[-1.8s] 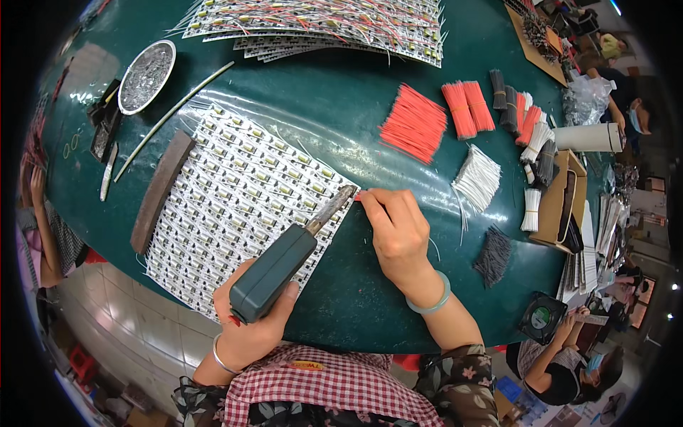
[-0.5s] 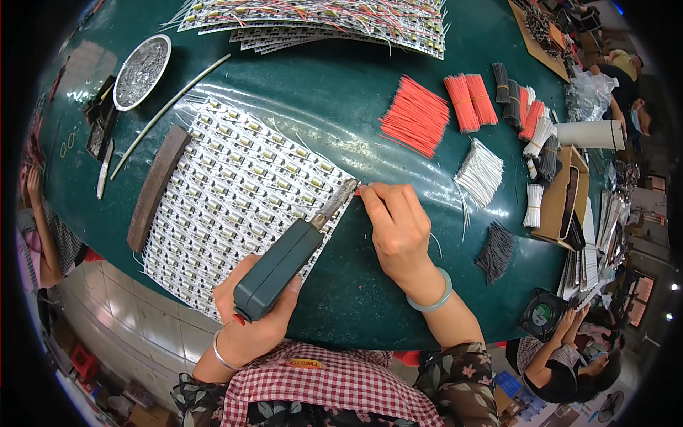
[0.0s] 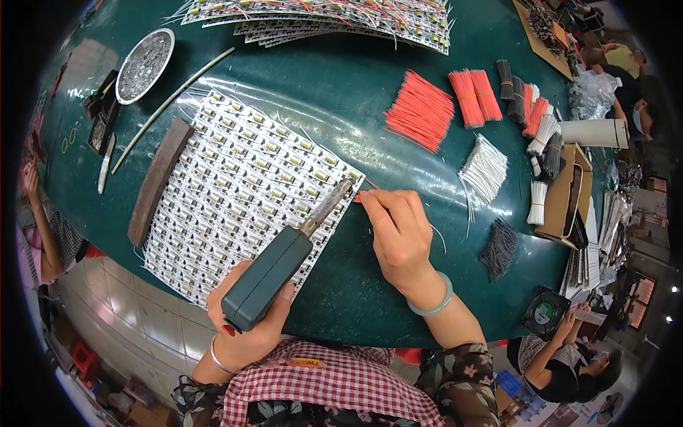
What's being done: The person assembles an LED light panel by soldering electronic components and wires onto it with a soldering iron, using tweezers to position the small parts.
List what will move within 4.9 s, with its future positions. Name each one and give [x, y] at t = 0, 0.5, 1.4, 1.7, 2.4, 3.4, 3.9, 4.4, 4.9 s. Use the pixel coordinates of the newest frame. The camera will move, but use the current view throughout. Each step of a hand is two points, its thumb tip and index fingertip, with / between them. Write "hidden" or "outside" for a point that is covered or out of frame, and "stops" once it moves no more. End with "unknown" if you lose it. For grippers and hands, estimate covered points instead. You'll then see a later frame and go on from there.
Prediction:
dark green soldering gun: [272, 272] [277, 275] [265, 283] [266, 287] [274, 286] [263, 300] [267, 299] [258, 304] [255, 308]
small bunch of red wires: [361, 196] [356, 199] [358, 199] [349, 215] [349, 212] [343, 226] [341, 226] [340, 225] [337, 241]
left hand: [287, 287]/[278, 267] [286, 292]/[278, 280] [278, 296]/[270, 279] [277, 301]/[269, 285] [281, 302]/[272, 292] [272, 314]/[262, 298] [275, 313]/[266, 302] [272, 318]/[262, 304] [268, 322]/[256, 303]
right hand: [370, 217]/[369, 195] [367, 215]/[364, 196] [369, 215]/[365, 195] [361, 235]/[358, 212] [359, 228]/[355, 209] [353, 244]/[350, 225] [352, 242]/[346, 224] [353, 243]/[347, 224] [347, 251]/[343, 240]

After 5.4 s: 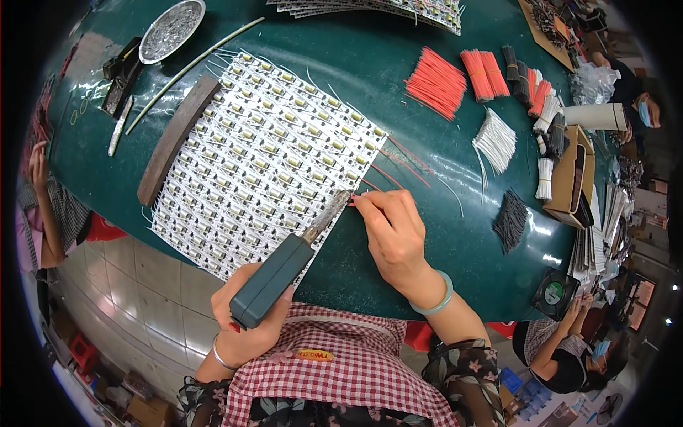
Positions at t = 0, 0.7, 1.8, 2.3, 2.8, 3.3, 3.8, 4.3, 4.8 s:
dark green soldering gun: [276, 275] [265, 281] [273, 287] [269, 289] [273, 287] [262, 289] [259, 294] [266, 298] [263, 302]
small bunch of red wires: [355, 201] [354, 200] [348, 214] [346, 215] [346, 214] [346, 214] [345, 222] [339, 227] [339, 227]
left hand: [286, 290]/[272, 271] [280, 295]/[271, 281] [282, 301]/[270, 287] [281, 302]/[269, 294] [282, 301]/[269, 287] [278, 304]/[269, 289] [274, 309]/[265, 290] [275, 311]/[265, 297] [276, 314]/[264, 302]
right hand: [366, 216]/[362, 198] [365, 216]/[361, 198] [358, 230]/[356, 213] [358, 231]/[353, 212] [358, 229]/[354, 211] [358, 229]/[353, 211] [356, 234]/[354, 219] [352, 240]/[346, 223] [352, 240]/[347, 224]

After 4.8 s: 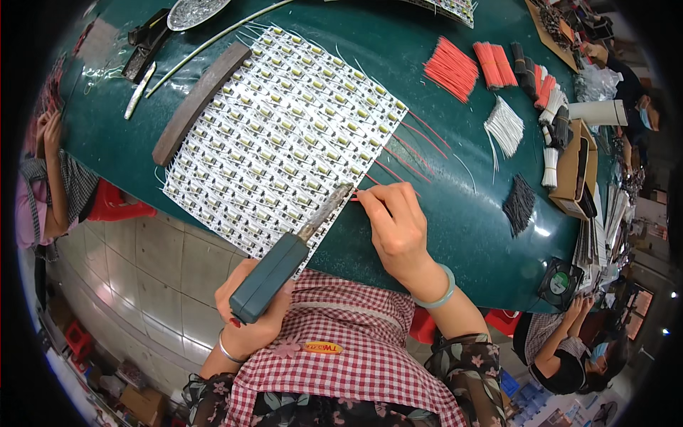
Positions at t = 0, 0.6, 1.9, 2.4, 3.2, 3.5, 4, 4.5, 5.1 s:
dark green soldering gun: [274, 272] [271, 280] [266, 286] [263, 293] [254, 297] [255, 298] [258, 302] [262, 302] [256, 306]
small bunch of red wires: [356, 196] [351, 209] [347, 209] [340, 220] [339, 220] [337, 230] stops
left hand: [286, 285]/[276, 272] [283, 292]/[272, 275] [278, 298]/[269, 284] [277, 303]/[267, 289] [270, 309]/[261, 293] [272, 310]/[262, 295] [271, 312]/[262, 300] [273, 312]/[261, 301] [269, 316]/[259, 303]
right hand: [368, 211]/[365, 192] [363, 220]/[359, 205] [358, 222]/[354, 205] [352, 235]/[349, 216] [351, 235]/[347, 216] [350, 241]/[345, 225] [340, 243]/[336, 232] stops

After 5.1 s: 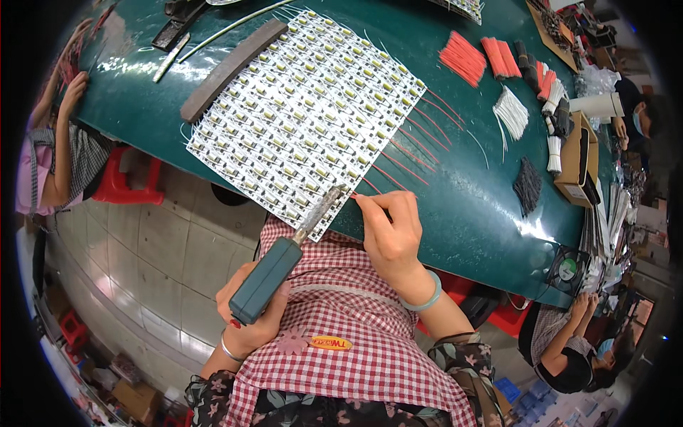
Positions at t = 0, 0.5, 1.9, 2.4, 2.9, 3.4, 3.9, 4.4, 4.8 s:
dark green soldering gun: [271, 274] [271, 279] [264, 288] [267, 289] [259, 293] [259, 298] [260, 297] [250, 300] [258, 296]
small bunch of red wires: [355, 196] [347, 208] [340, 217] [341, 217] [339, 216] [337, 225] stops
left hand: [283, 287]/[274, 271] [282, 291]/[274, 277] [276, 299]/[267, 282] [278, 300]/[268, 288] [273, 303]/[264, 291] [273, 308]/[264, 295] [272, 308]/[264, 297] [267, 310]/[259, 299] [273, 308]/[265, 299]
right hand: [364, 210]/[362, 196] [358, 222]/[351, 207] [348, 226]/[345, 218] [346, 226]/[343, 219] [345, 225]/[343, 218] [341, 232]/[340, 227] stops

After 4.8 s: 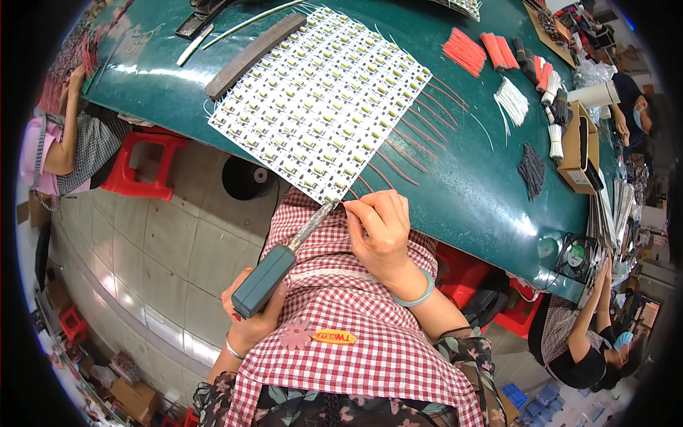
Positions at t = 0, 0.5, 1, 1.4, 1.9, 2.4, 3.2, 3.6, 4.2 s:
dark green soldering gun: [268, 276] [256, 280] [251, 252] [259, 208] [183, 18] [167, 62] [231, 98] [242, 111] [241, 113]
small bunch of red wires: [348, 204] [347, 203] [419, 128] stops
single thin white wire: [486, 130] [486, 130] [486, 130] [486, 130] [486, 130] [486, 130] [497, 110] hidden hidden
left hand: [283, 289]/[275, 279] [277, 290]/[268, 276] [275, 264]/[269, 252] [283, 221]/[273, 204] [217, 24]/[206, 23] [201, 72]/[193, 66] [263, 125]/[249, 104] [273, 141]/[254, 115] [267, 137]/[259, 118]
right hand: [351, 212]/[351, 204] [352, 211]/[350, 204] [384, 157]/[387, 139] [391, 148]/[385, 135] [392, 155]/[384, 138] [395, 142]/[389, 125] [496, 128]/[498, 123] [501, 116]/[505, 111] [497, 116]/[499, 113]

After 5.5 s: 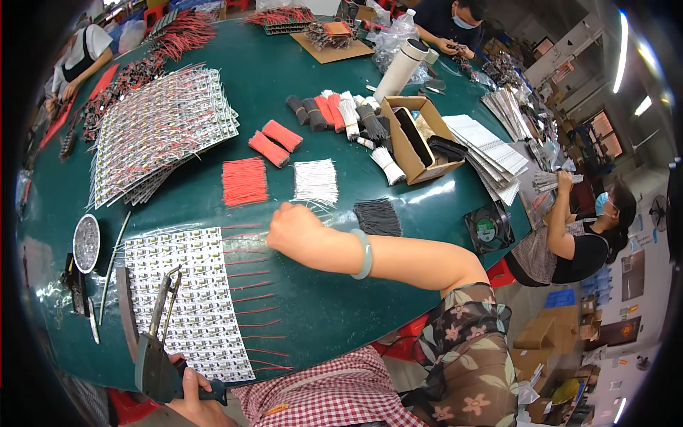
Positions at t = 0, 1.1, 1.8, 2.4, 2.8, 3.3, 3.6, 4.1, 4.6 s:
dark green soldering gun: [156, 363] [159, 341] [197, 303] [204, 302] [207, 299] [199, 307] [204, 302] [202, 304] [199, 320]
small bunch of white wires: [304, 208] [271, 223] [233, 236] stops
left hand: [183, 366]/[169, 355] [192, 347]/[166, 327] [213, 314]/[203, 306] [217, 314]/[210, 305] [217, 311]/[211, 310] [214, 318]/[204, 307] [216, 313]/[209, 307] [215, 313]/[207, 305] [222, 330]/[213, 323]
right hand: [292, 241]/[288, 236] [287, 236]/[280, 227] [248, 240]/[233, 230] [246, 244]/[232, 232] stops

